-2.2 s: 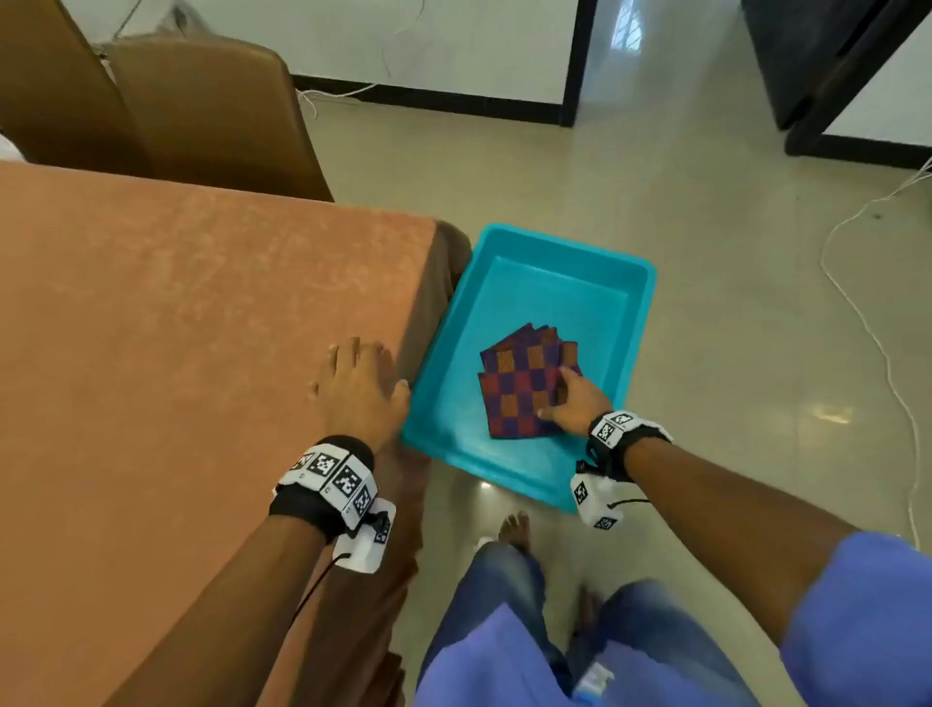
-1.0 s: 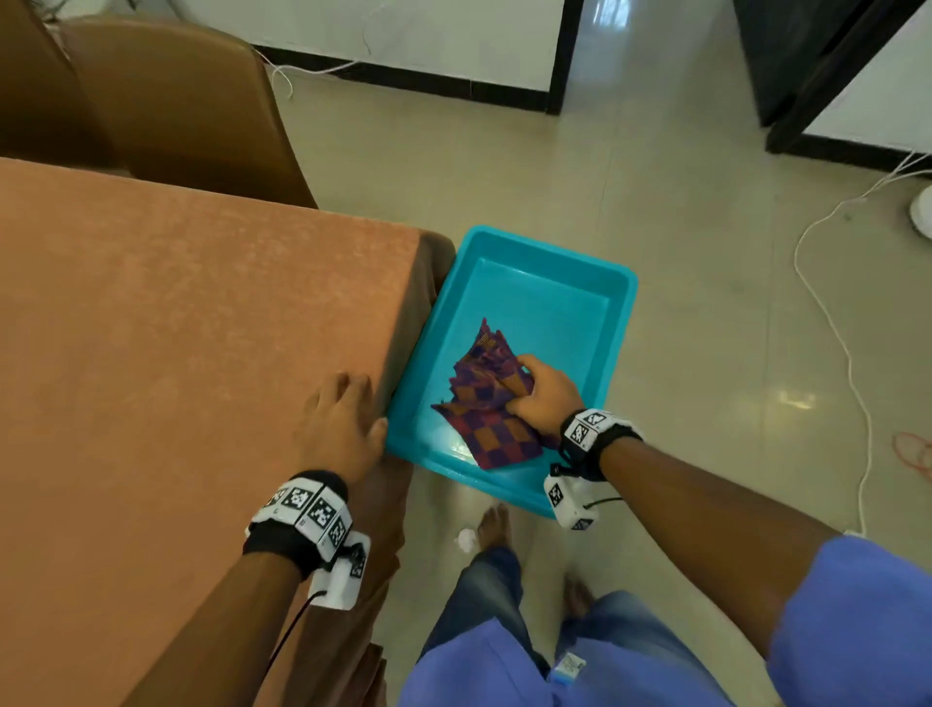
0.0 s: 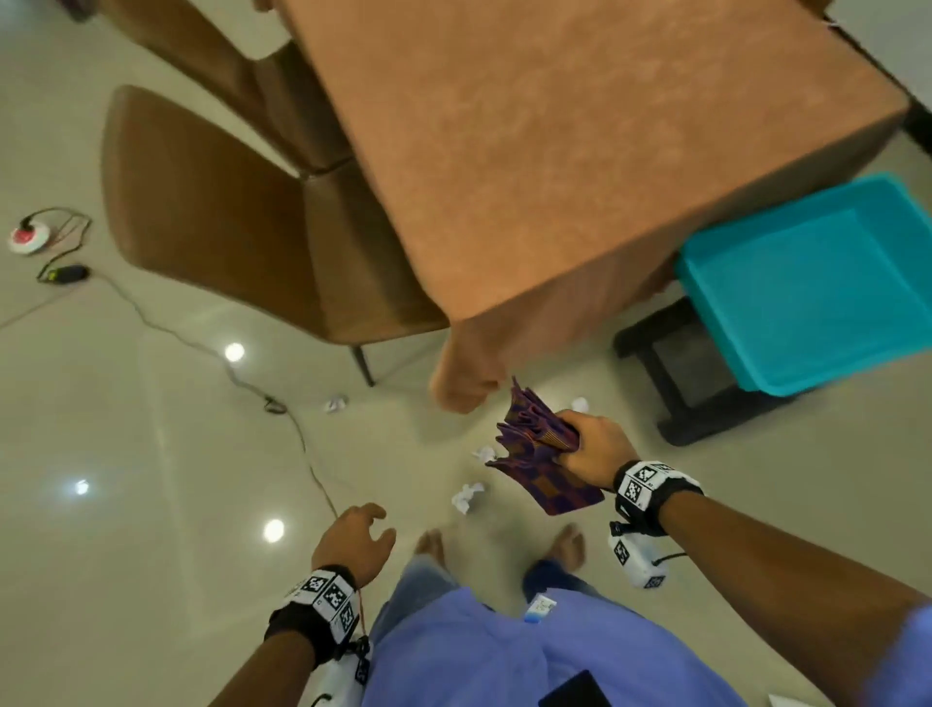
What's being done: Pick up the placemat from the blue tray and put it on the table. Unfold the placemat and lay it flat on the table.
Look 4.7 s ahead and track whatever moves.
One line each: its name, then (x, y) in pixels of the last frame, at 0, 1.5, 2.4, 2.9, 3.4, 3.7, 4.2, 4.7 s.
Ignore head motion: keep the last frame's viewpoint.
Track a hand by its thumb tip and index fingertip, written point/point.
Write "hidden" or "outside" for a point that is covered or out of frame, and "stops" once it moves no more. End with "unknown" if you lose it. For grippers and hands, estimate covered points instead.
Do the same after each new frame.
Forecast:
stack of folded checkered placemats: (542, 452) (209, 125) (305, 28) outside outside outside stops
left hand: (394, 527)/(386, 513) (106, 144)/(127, 148) outside outside outside outside outside outside
right hand: (540, 451)/(548, 434) (184, 106)/(210, 90) outside outside outside outside outside outside

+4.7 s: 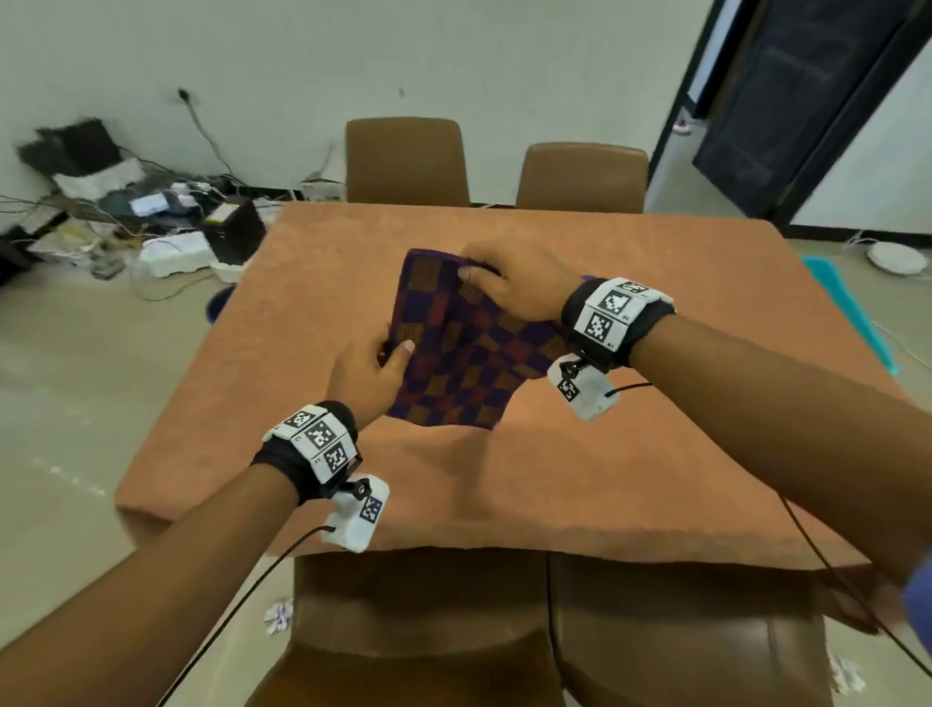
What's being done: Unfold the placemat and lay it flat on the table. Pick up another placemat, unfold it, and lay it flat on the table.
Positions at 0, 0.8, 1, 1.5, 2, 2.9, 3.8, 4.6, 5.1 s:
purple checkered placemat: (463, 343) (231, 561) (140, 598) (64, 561) (200, 430) (343, 363) (360, 402) stops
left hand: (411, 339)/(414, 334) outside/(58, 604) outside outside (3, 363)/(42, 355) (191, 426)/(216, 414) (300, 430)/(308, 416) (401, 436)/(421, 397) (401, 433)/(418, 391)
right hand: (466, 268)/(475, 285) (5, 635)/(32, 649) outside outside (231, 368)/(234, 364) (433, 421)/(429, 408) (489, 436)/(476, 432) (543, 315)/(549, 314) (555, 267)/(557, 264)

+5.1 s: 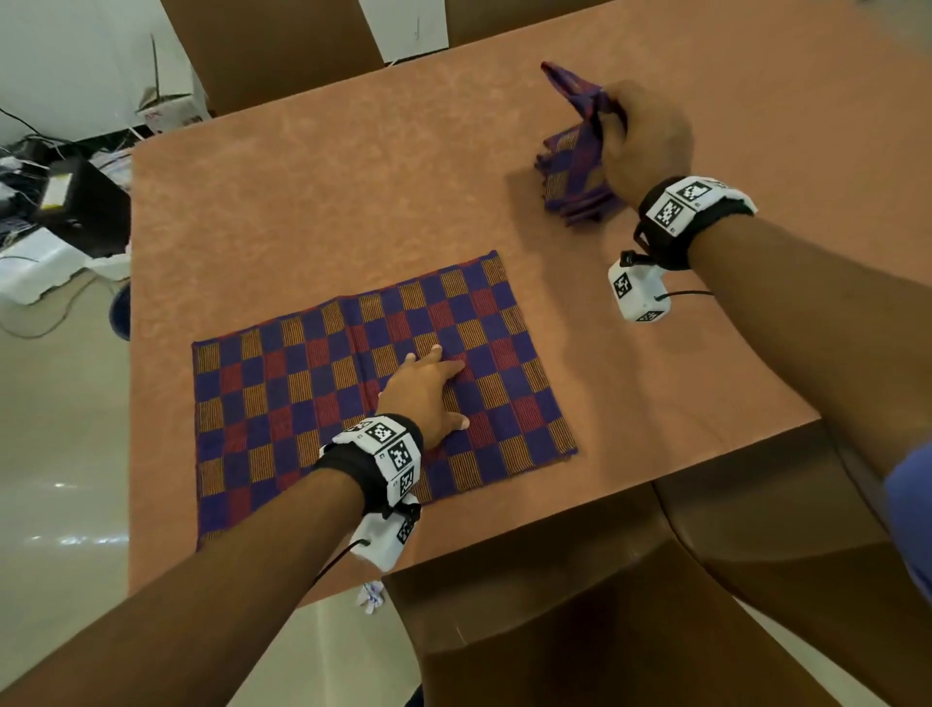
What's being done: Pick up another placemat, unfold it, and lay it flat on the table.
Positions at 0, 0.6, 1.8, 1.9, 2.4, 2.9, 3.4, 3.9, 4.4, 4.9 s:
purple checkered placemat: (585, 105) (114, 408) outside outside outside outside outside (86, 145) outside (277, 141)
left hand: (465, 421)/(459, 356) (47, 511)/(9, 466) outside outside outside outside outside outside outside (169, 228)/(205, 224)
right hand: (610, 108)/(602, 103) (23, 392)/(6, 385) outside outside outside outside outside (70, 39)/(70, 25) outside (385, 170)/(401, 169)

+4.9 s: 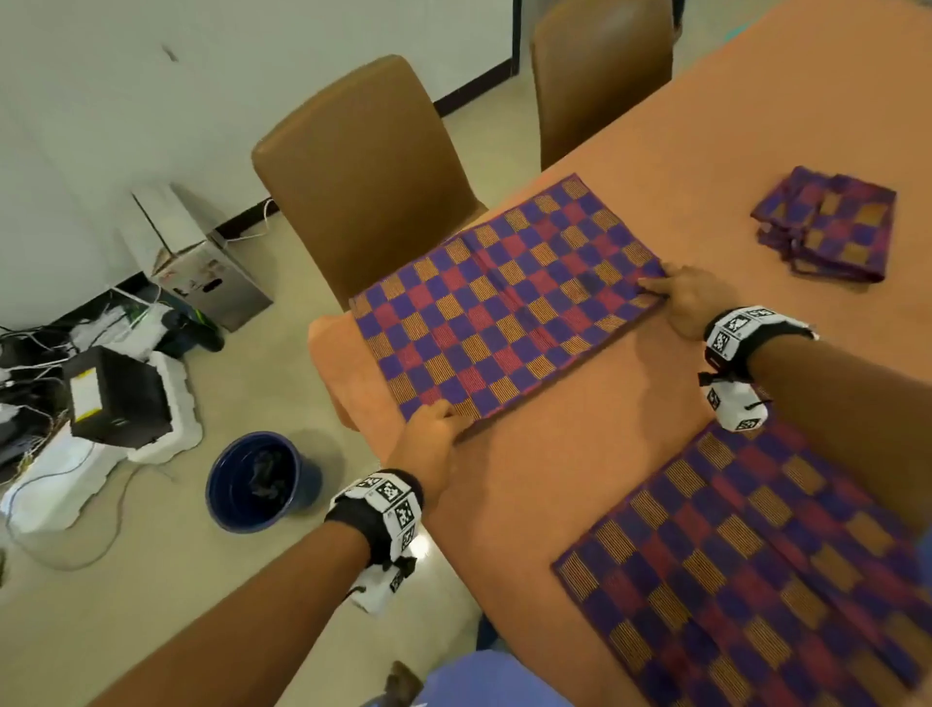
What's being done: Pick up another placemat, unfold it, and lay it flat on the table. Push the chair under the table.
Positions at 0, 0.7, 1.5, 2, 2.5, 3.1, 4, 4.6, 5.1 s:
purple checkered placemat: (502, 299) (511, 314) (505, 270) stops
left hand: (449, 440)/(473, 417) (480, 461)/(491, 432) (569, 592)/(582, 542) (565, 582)/(565, 557) (563, 611)/(559, 570) outside outside outside outside
right hand: (652, 299)/(640, 287) (658, 317)/(650, 293) outside/(837, 697) outside outside outside outside outside outside

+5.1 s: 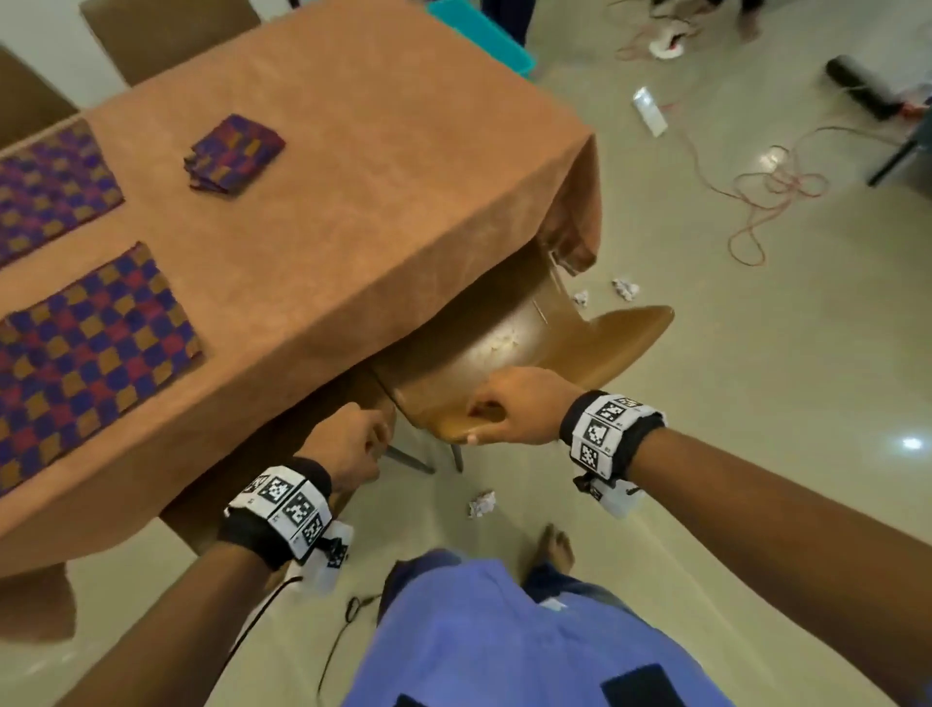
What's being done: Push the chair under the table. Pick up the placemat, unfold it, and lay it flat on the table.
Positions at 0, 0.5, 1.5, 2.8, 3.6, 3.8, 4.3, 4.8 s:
purple checkered placemat: hidden hidden (211, 136) (303, 246) (258, 242) (259, 260) (259, 247) (276, 196)
brown chair: (277, 466) (325, 507) stops
left hand: (370, 466)/(386, 443) (324, 350)/(310, 342) (254, 312)/(240, 277) (288, 272)/(279, 267) (194, 252)/(185, 253) (225, 290)/(197, 289) (226, 257)/(222, 234) (273, 198)/(257, 157)
right hand: (467, 437)/(475, 413) (371, 331)/(367, 328) (225, 175)/(221, 177) (331, 226)/(314, 203) (260, 198)/(255, 179) (299, 243)/(289, 227) (297, 276)/(280, 250) (321, 188)/(327, 188)

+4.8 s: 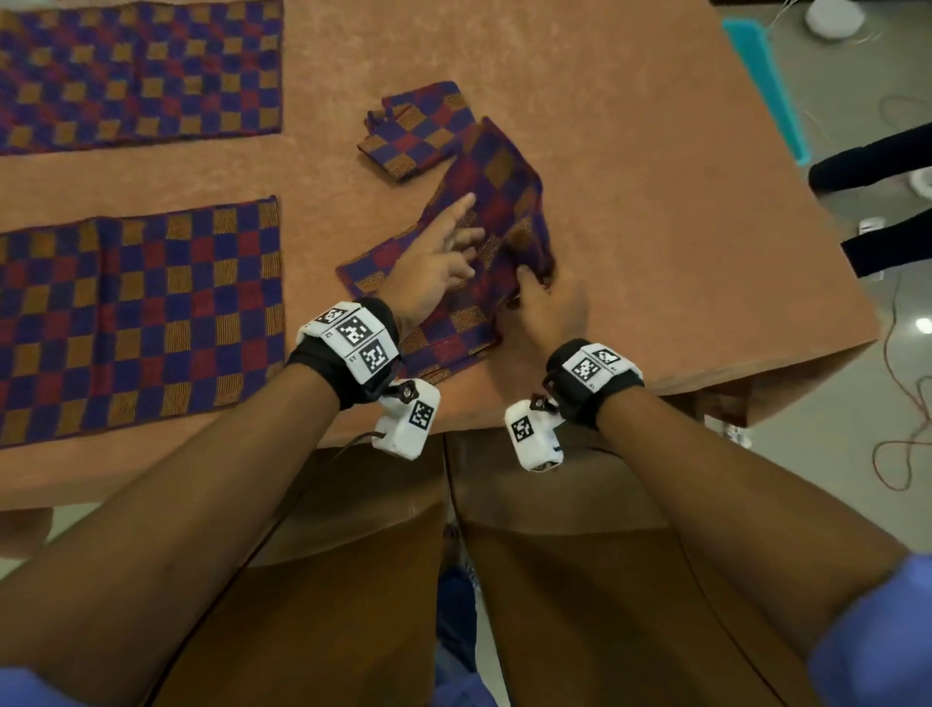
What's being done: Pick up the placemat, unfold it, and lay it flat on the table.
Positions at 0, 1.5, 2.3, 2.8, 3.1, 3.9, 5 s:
purple checkered placemat: (466, 255) (400, 300) (550, 278) (599, 268) (603, 270) (631, 279) (573, 275)
left hand: (466, 272)/(473, 202) (366, 371)/(328, 306) (536, 382)/(526, 305) (566, 383)/(553, 318) (520, 381)/(532, 324) (493, 329)/(485, 317) (462, 183)/(463, 176)
right hand: (524, 266)/(527, 263) (460, 255)/(471, 225) (671, 244)/(650, 228) (632, 350)/(630, 291) (620, 366)/(610, 316) (688, 356)/(676, 304) (592, 222)/(593, 194)

